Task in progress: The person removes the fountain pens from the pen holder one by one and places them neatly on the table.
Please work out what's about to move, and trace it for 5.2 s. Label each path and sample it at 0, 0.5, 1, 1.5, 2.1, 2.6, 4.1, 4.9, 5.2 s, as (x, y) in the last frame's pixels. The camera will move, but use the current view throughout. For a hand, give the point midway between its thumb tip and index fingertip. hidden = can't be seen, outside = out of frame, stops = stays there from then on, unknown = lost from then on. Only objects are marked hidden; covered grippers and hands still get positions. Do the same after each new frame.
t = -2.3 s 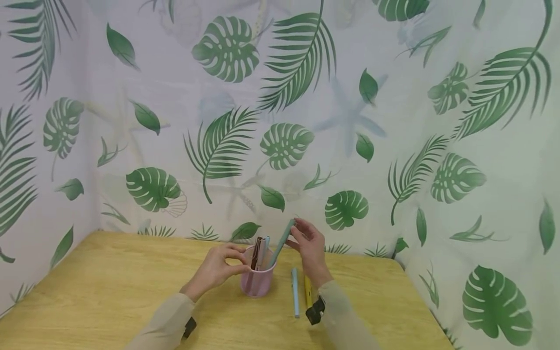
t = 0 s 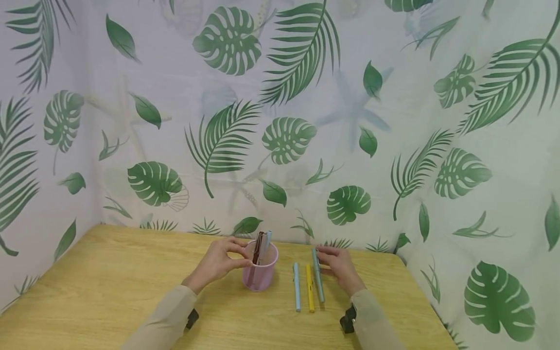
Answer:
green fountain pen: (318, 276) (319, 284) (322, 288) (323, 289) (323, 288) (324, 288) (323, 280) stops
right hand: (322, 243) (325, 253) (327, 258) (327, 260) (328, 260) (328, 259) (318, 243) (296, 239) (292, 238)

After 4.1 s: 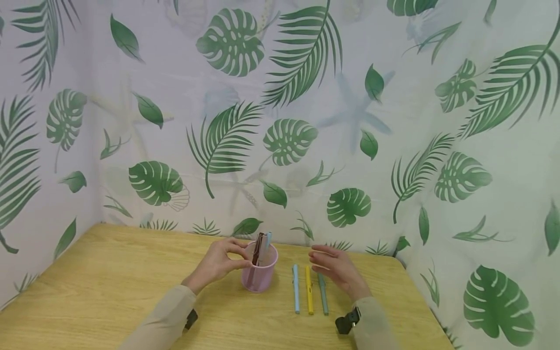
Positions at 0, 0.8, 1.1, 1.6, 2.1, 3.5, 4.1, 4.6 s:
right hand: (318, 245) (296, 240) (292, 240) (283, 235) (279, 235) (276, 236) (279, 234) (286, 225)

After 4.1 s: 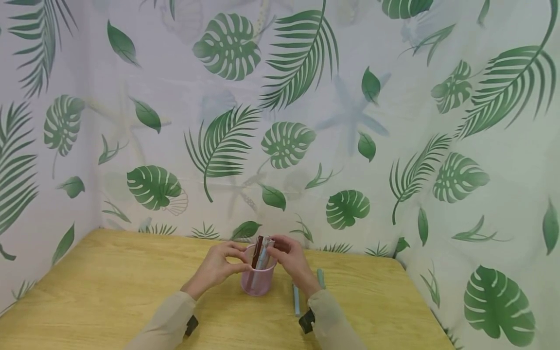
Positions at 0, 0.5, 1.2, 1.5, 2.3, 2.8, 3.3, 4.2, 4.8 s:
gray fountain pen: (263, 255) (271, 251) (282, 242) (289, 239) (302, 254) (308, 264) (314, 272) (330, 285) (335, 293)
right hand: (278, 237) (285, 227) (297, 217) (304, 212) (313, 224) (315, 232) (321, 240) (331, 254) (336, 263)

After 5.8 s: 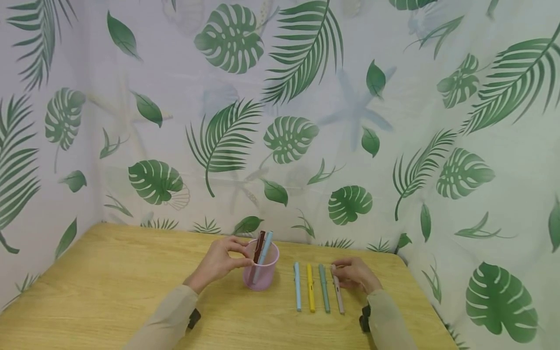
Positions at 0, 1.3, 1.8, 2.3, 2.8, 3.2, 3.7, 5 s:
right hand: (337, 261) (342, 260) (329, 252) (312, 252) (297, 251) (292, 247) (288, 238) (276, 232)

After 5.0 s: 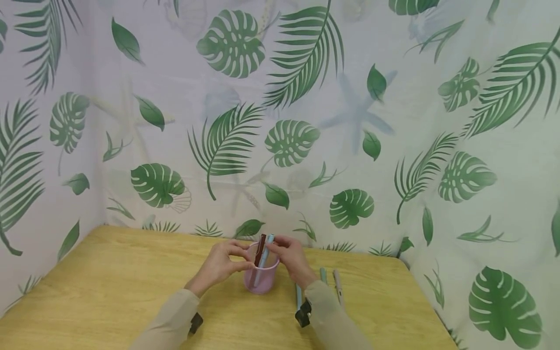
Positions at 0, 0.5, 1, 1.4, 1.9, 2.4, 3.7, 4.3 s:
light blue fountain pen: (264, 256) (268, 254) (273, 250) (280, 244) (288, 240) (290, 240) (310, 257) (323, 266)
right hand: (277, 235) (281, 232) (286, 229) (294, 223) (304, 217) (307, 217) (318, 226) (327, 234)

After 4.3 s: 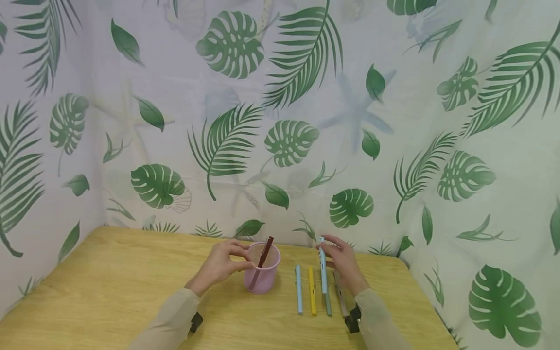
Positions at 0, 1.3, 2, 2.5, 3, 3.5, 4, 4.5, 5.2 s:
light blue fountain pen: (323, 265) (349, 286) (352, 294) stops
right hand: (326, 234) (345, 256) (349, 264) (349, 265) (350, 266) (353, 262) (347, 255) (331, 253) (308, 253)

